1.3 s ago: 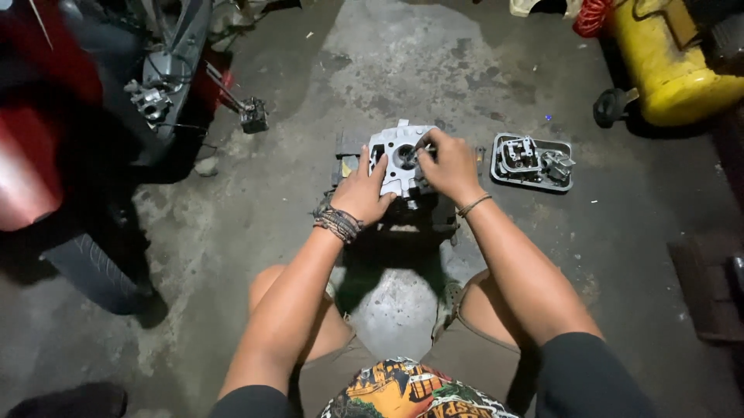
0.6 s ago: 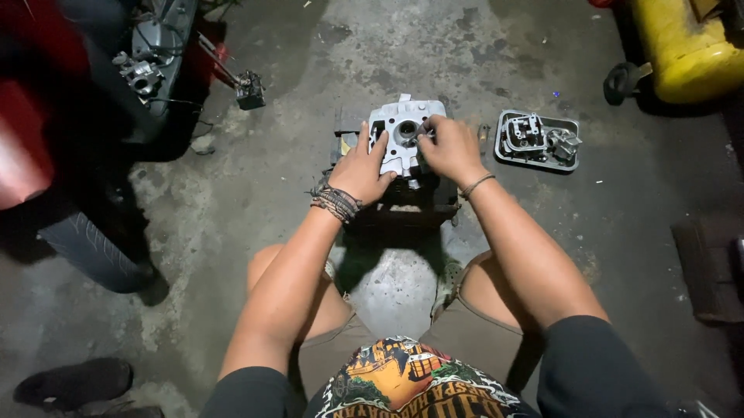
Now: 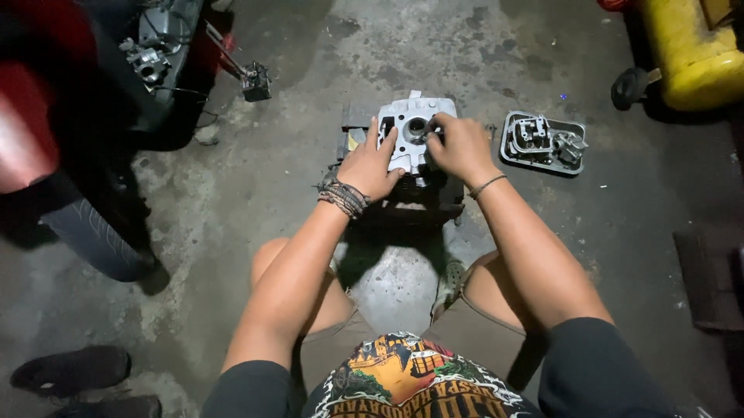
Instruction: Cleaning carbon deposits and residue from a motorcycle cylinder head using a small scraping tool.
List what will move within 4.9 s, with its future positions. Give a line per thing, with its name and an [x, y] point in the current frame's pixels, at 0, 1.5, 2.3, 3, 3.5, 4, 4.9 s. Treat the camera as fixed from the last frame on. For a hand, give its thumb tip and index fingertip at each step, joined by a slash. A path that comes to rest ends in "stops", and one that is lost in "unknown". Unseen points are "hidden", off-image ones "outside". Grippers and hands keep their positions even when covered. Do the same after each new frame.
small scraping tool: [429, 127] [438, 115] [426, 121] [424, 125] [419, 125] stops
right hand: [433, 139]/[434, 132] [445, 124]/[447, 118] [433, 127]/[437, 123] [430, 135]/[436, 127] stops

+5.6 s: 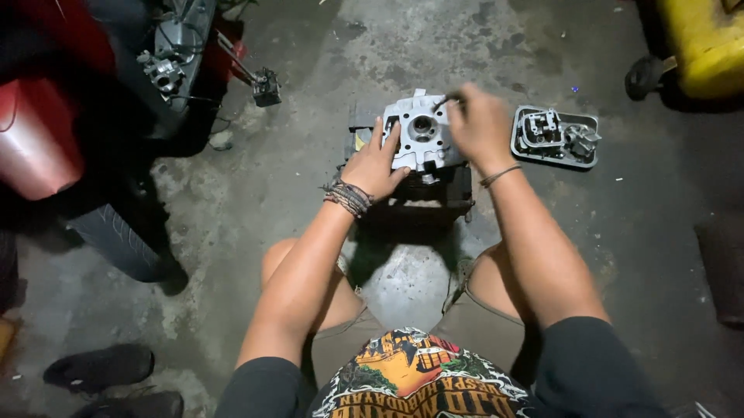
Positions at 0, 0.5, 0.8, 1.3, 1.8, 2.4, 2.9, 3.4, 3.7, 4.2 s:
silver finned cylinder head: [422, 135] [420, 144] [422, 142] [421, 144] [425, 143] [425, 132] [422, 136] [421, 139] [435, 140] [436, 149]
small scraping tool: [445, 101] [478, 103] [470, 107] hidden hidden [470, 88] [465, 79] [459, 83] hidden hidden
left hand: [404, 169]/[395, 125] [386, 135]/[358, 111] [389, 120]/[372, 122] [385, 113]/[377, 121] [385, 118]/[382, 118] [385, 121]/[386, 105] [379, 130]/[378, 114] [377, 127]/[380, 122] [399, 128]/[393, 111] [382, 127]/[390, 122]
right hand: [452, 107]/[454, 104] [472, 114]/[474, 101] [457, 108]/[466, 113] [451, 103]/[440, 109] [448, 111]/[451, 107] [464, 104]/[462, 95] [463, 107]/[455, 92] [459, 110]/[451, 91] [479, 95]/[461, 107] [478, 116]/[461, 105]

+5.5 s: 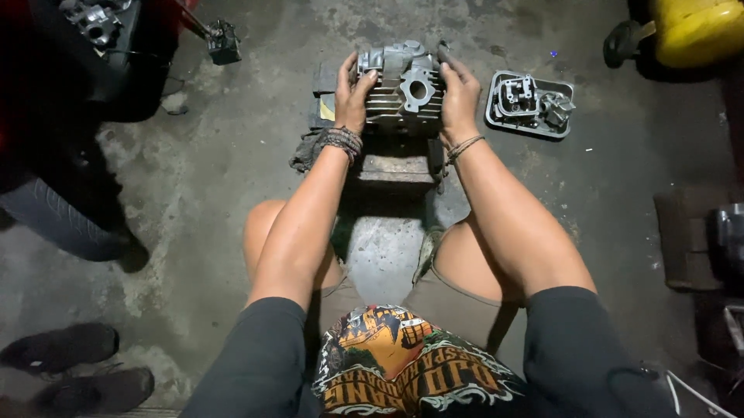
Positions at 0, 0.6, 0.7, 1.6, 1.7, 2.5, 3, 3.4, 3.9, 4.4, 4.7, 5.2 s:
small scraping tool: [443, 50] [436, 41] [434, 41] [461, 36] [460, 47] [427, 81] [430, 76] [438, 74] [442, 70] [429, 73] stops
left hand: [372, 75]/[357, 53] [364, 71]/[353, 59] [364, 72]/[352, 58] [380, 96]/[359, 59] [396, 114]/[365, 59] [407, 133]/[367, 61] stops
right hand: [445, 70]/[440, 55] [432, 67]/[432, 47] [430, 66]/[432, 45] [462, 50]/[460, 19] [469, 50]/[465, 20] [437, 94]/[433, 82] [438, 87]/[437, 73] [442, 76]/[446, 73] [437, 71]/[453, 83] [420, 79]/[438, 84] [426, 82]/[437, 84] [429, 75]/[441, 77]

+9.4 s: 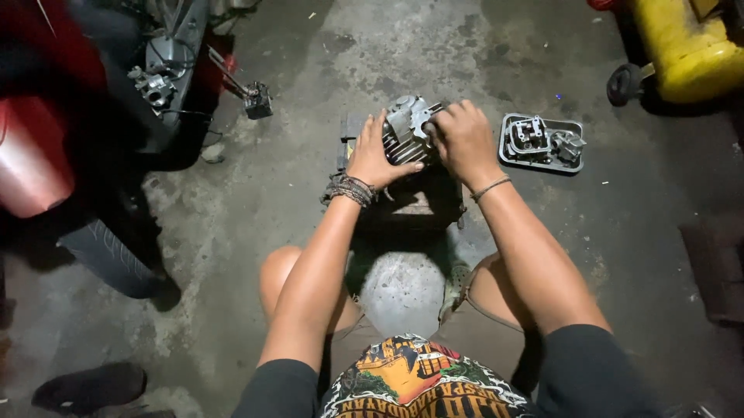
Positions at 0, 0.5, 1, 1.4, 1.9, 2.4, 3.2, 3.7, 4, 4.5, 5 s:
right hand: [431, 131]/[439, 126] [434, 120]/[438, 119] [430, 123]/[437, 123] [434, 127]/[439, 126] [424, 126]/[420, 119] [423, 130]/[418, 122] [427, 131]/[421, 124] [426, 139]/[422, 132] [424, 139]/[419, 131] [426, 138]/[421, 128] [438, 124]/[426, 107]

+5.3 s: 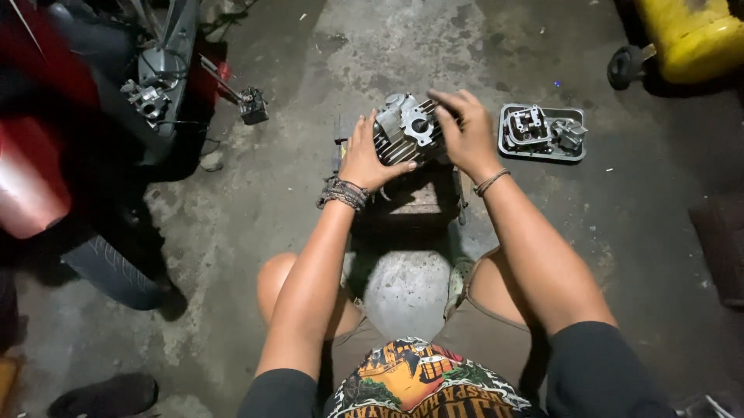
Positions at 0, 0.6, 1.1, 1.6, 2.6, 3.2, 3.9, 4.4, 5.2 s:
small scraping tool: [442, 109] [440, 110] [437, 117] hidden hidden hidden [450, 108] [445, 111] [451, 121]
right hand: [440, 112]/[427, 95] [434, 111]/[424, 96] [429, 118]/[430, 114] [418, 119]/[420, 117] [410, 106]/[415, 103] [424, 130]/[422, 126] [440, 107]/[457, 122] [433, 108]/[450, 127] [433, 121]/[453, 134]

